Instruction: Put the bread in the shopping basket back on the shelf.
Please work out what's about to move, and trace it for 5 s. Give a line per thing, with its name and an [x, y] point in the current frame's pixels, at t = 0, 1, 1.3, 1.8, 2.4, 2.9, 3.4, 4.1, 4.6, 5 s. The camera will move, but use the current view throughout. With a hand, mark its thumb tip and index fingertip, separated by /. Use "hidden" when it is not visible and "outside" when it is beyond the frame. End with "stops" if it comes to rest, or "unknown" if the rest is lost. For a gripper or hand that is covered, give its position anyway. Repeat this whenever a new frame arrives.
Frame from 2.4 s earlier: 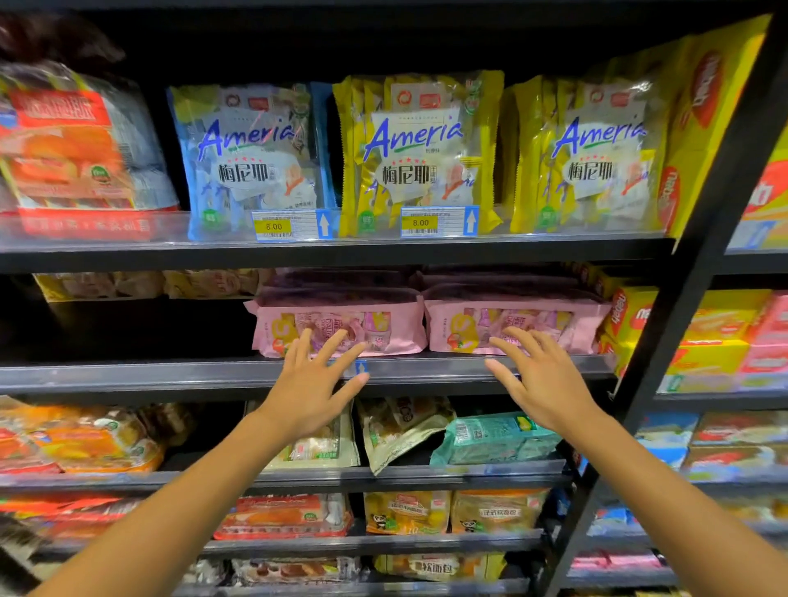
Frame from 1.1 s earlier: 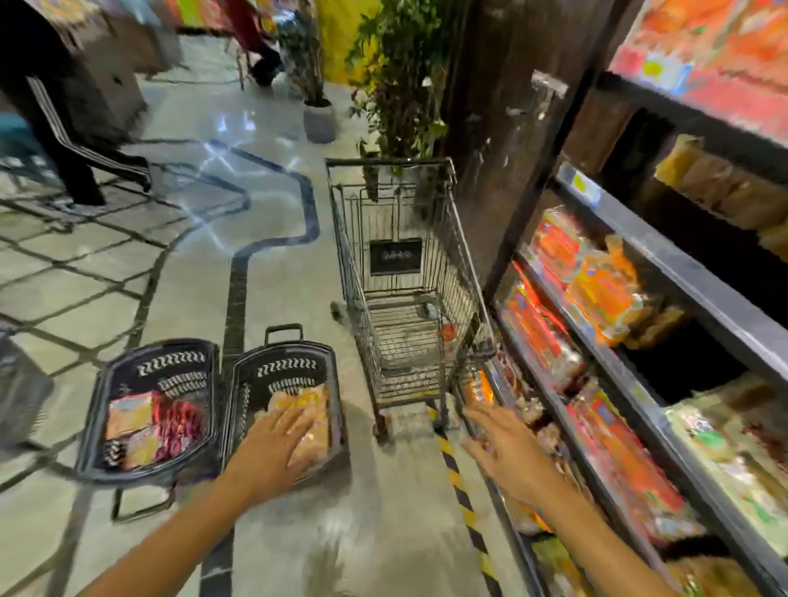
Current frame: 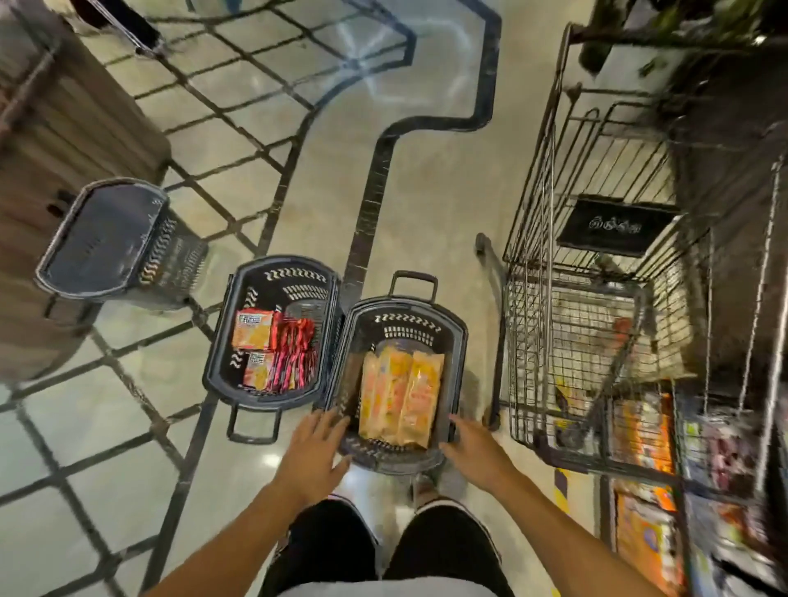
tan and yellow Swiss roll pack: [420, 399] [422, 389] [419, 392] [416, 387] [411, 387] [404, 363] [419, 402] outside hidden hidden
tan and yellow Swiss roll pack: [390, 394] [390, 394] [387, 385] [388, 384] [382, 384] [366, 361] [321, 352] outside hidden hidden
left hand: [348, 466]/[338, 445] [377, 404]/[375, 385] [380, 402]/[373, 387] [394, 397]/[375, 380] [387, 393]/[371, 375] [370, 374]/[362, 356] [317, 370]/[314, 333] outside unknown
right hand: [438, 441]/[446, 417] [407, 397]/[431, 386] [400, 402]/[430, 398] [407, 396]/[429, 392] [395, 392]/[426, 386] [391, 369]/[425, 354] [395, 414]/[466, 395] outside unknown

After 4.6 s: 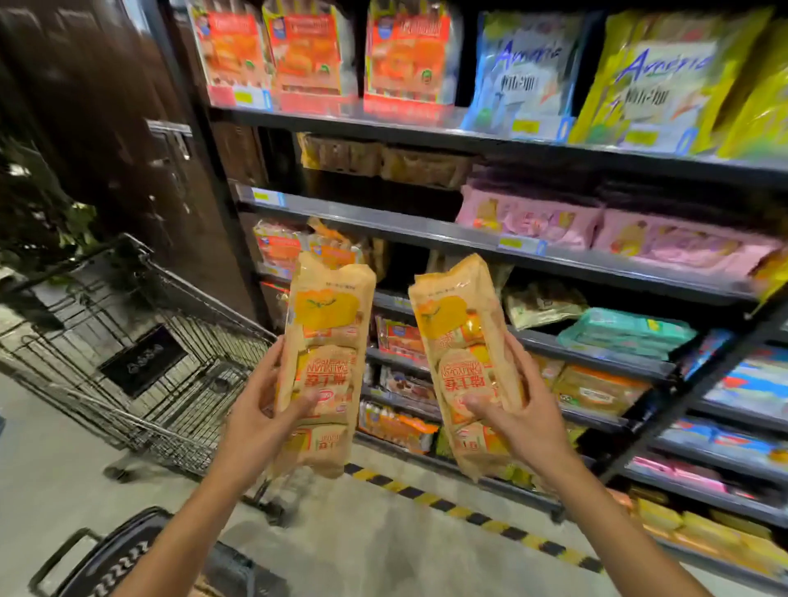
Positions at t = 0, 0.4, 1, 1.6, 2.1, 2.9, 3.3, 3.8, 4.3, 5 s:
tan and yellow Swiss roll pack: [467, 366] [433, 302] [394, 250] [372, 176] [378, 172] [378, 198] [396, 200] [389, 194] [388, 191] [405, 180]
tan and yellow Swiss roll pack: [324, 364] [286, 280] [275, 209] [276, 182] [249, 177] [254, 162] [282, 161] [285, 173] [273, 166] [299, 160]
left hand: [315, 397]/[286, 340] [290, 310]/[270, 258] [277, 244]/[264, 202] [276, 214]/[268, 178] [258, 204]/[248, 170] [260, 196]/[271, 163] [287, 182]/[303, 150] [291, 195]/[306, 167] [299, 203]/[307, 192] [328, 187]/[332, 186]
right hand: [467, 398]/[503, 334] [437, 334]/[478, 279] [399, 283]/[432, 237] [386, 221]/[406, 172] [396, 197]/[385, 156] [400, 203]/[406, 184] [409, 203]/[416, 185] [406, 204]/[411, 189] [387, 208]/[398, 210] [395, 193]/[416, 196]

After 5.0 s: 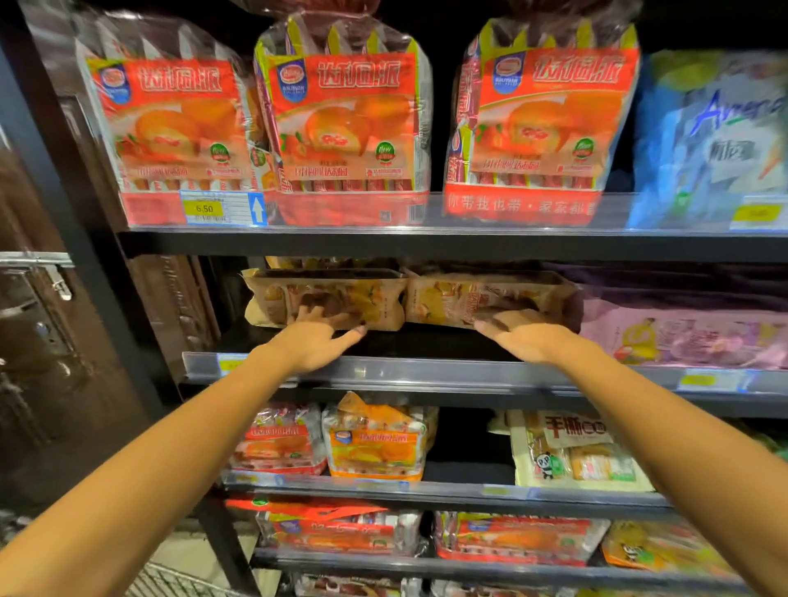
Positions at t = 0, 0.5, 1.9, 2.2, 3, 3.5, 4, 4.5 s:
tan and yellow Swiss roll pack: [326, 299] [331, 288] [376, 299] stops
left hand: [363, 328]/[352, 320] [366, 324]/[359, 302] outside unknown
right hand: [479, 323]/[494, 318] [476, 327]/[501, 333] outside/[270, 557] outside unknown

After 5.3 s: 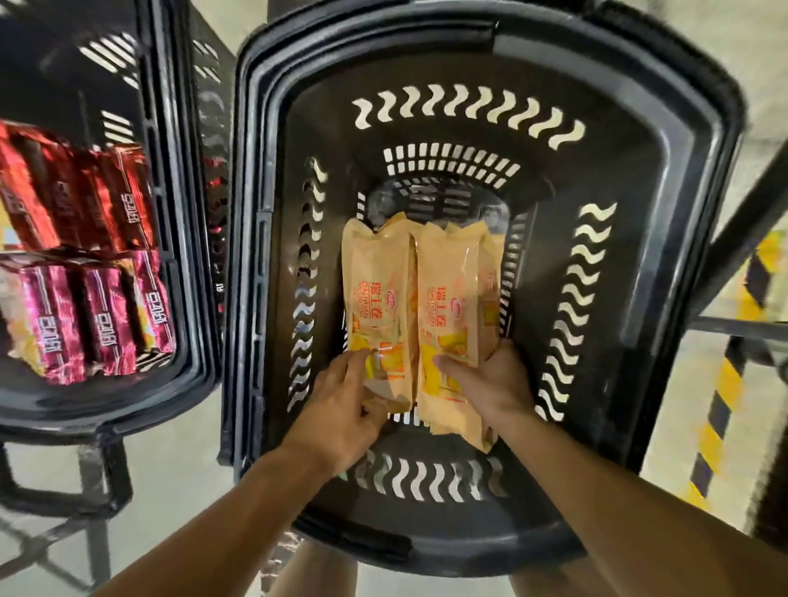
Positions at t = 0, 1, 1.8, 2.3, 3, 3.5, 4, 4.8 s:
tan and yellow Swiss roll pack: [458, 330] [486, 319] hidden hidden hidden hidden hidden hidden
left hand: [385, 397]/[373, 342] [391, 312]/[428, 295] unknown
right hand: [437, 361]/[459, 347] [455, 348]/[515, 332] unknown

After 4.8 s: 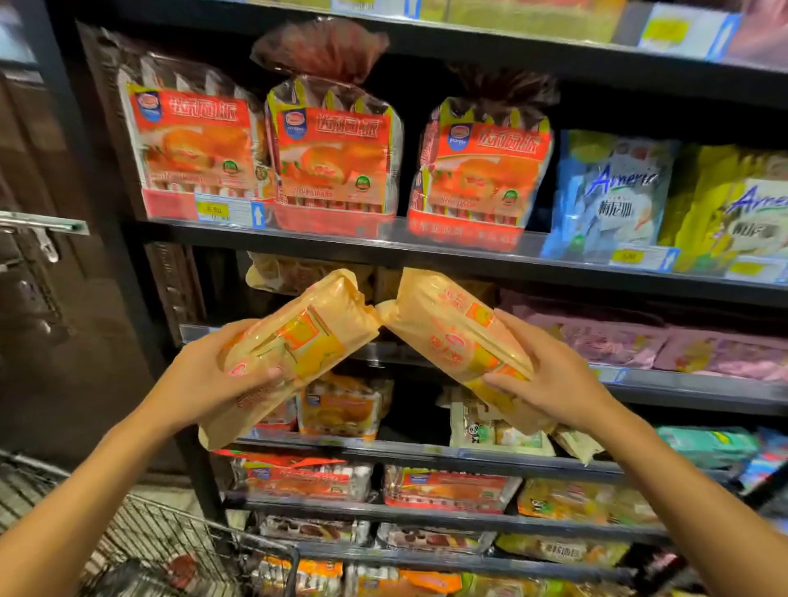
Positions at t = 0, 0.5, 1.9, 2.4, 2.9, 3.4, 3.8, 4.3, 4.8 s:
tan and yellow Swiss roll pack: [468, 347] [436, 306] [442, 320] [452, 320] [448, 309] stops
tan and yellow Swiss roll pack: [288, 357] [282, 362] [302, 313] [299, 312] [307, 299] [311, 293] [306, 292] stops
left hand: [280, 372]/[271, 326] [267, 380]/[265, 325] [290, 318]/[283, 300] [306, 350]/[311, 327] [326, 323]/[321, 317] [329, 321]/[323, 308] [310, 324]/[309, 314] [309, 322]/[307, 318] [290, 319]/[285, 309]
right hand: [486, 378]/[496, 310] [451, 338]/[447, 285] [463, 331]/[469, 319] [438, 340]/[435, 334] [437, 324]/[443, 327] [399, 332]/[396, 322] [356, 322]/[356, 313] [358, 321]/[352, 311] [350, 327]/[355, 317]

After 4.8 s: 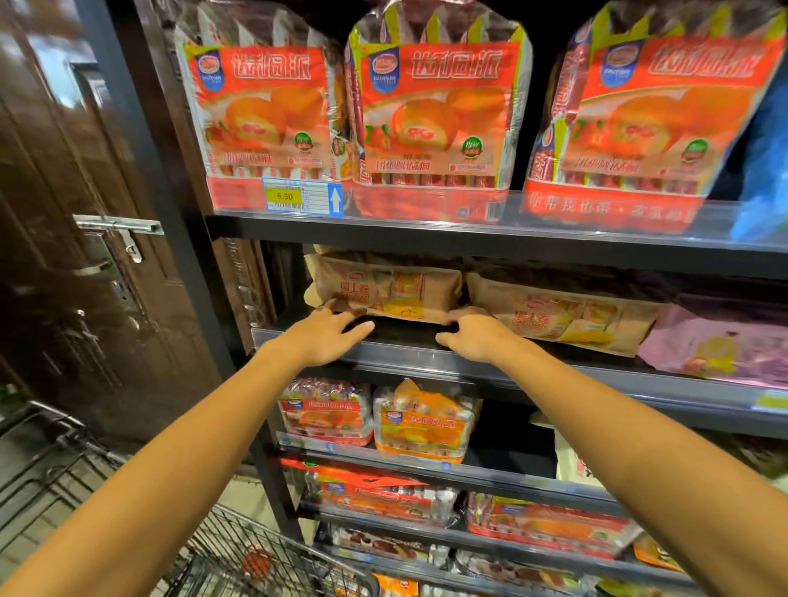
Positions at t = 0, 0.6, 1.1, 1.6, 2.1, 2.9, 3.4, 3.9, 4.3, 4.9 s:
tan and yellow Swiss roll pack: [561, 315] [563, 311] [582, 312] hidden hidden hidden hidden hidden hidden hidden
left hand: [370, 326]/[361, 313] [419, 333]/[407, 319] [385, 415]/[370, 369] unknown
right hand: [438, 334]/[442, 321] [526, 339]/[543, 347] [472, 417]/[452, 368] outside unknown

